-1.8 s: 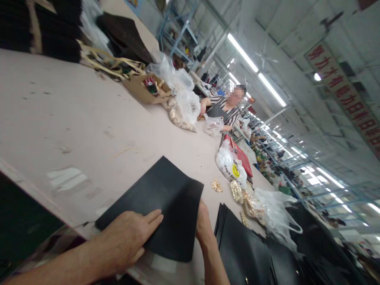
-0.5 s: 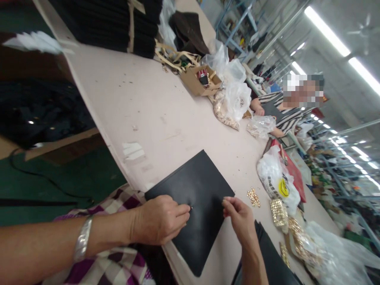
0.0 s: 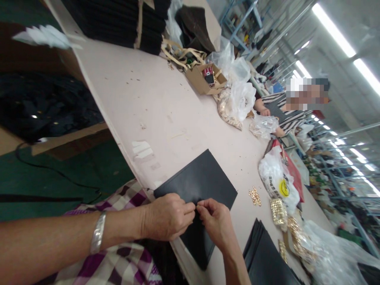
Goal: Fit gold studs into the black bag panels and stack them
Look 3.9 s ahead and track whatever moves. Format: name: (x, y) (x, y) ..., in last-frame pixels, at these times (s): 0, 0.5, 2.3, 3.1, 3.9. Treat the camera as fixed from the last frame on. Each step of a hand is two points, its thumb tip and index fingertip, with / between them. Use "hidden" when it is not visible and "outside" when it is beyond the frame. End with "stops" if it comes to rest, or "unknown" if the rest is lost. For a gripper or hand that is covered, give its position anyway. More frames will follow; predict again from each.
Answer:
black leather bag panel: (199, 202) (197, 201) (250, 264) outside outside
small gold stud: (197, 207) (197, 207) (245, 259) outside outside
right hand: (201, 206)/(196, 211) (199, 206)/(200, 209) outside/(297, 279) outside outside

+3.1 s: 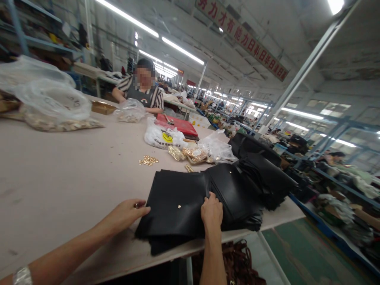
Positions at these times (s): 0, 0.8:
left hand: (150, 207)/(149, 206) (165, 175)/(163, 171)
right hand: (208, 199)/(209, 194) (213, 236)/(214, 228)

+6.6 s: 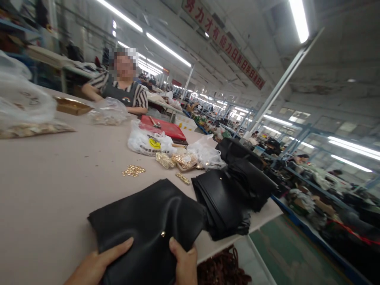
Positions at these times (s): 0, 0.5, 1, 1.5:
black leather bag panel: (148, 226) (233, 189) (230, 193) (227, 197)
small gold stud: (163, 234) (238, 193) (238, 196) (238, 198)
stack of studded black panels: (148, 234) (231, 196) (227, 200) (224, 203)
left hand: (145, 235)/(140, 237) (207, 201)/(205, 201) (156, 210)/(158, 212) (116, 216)/(119, 214)
right hand: (174, 236)/(178, 230) (241, 196)/(242, 196) unknown

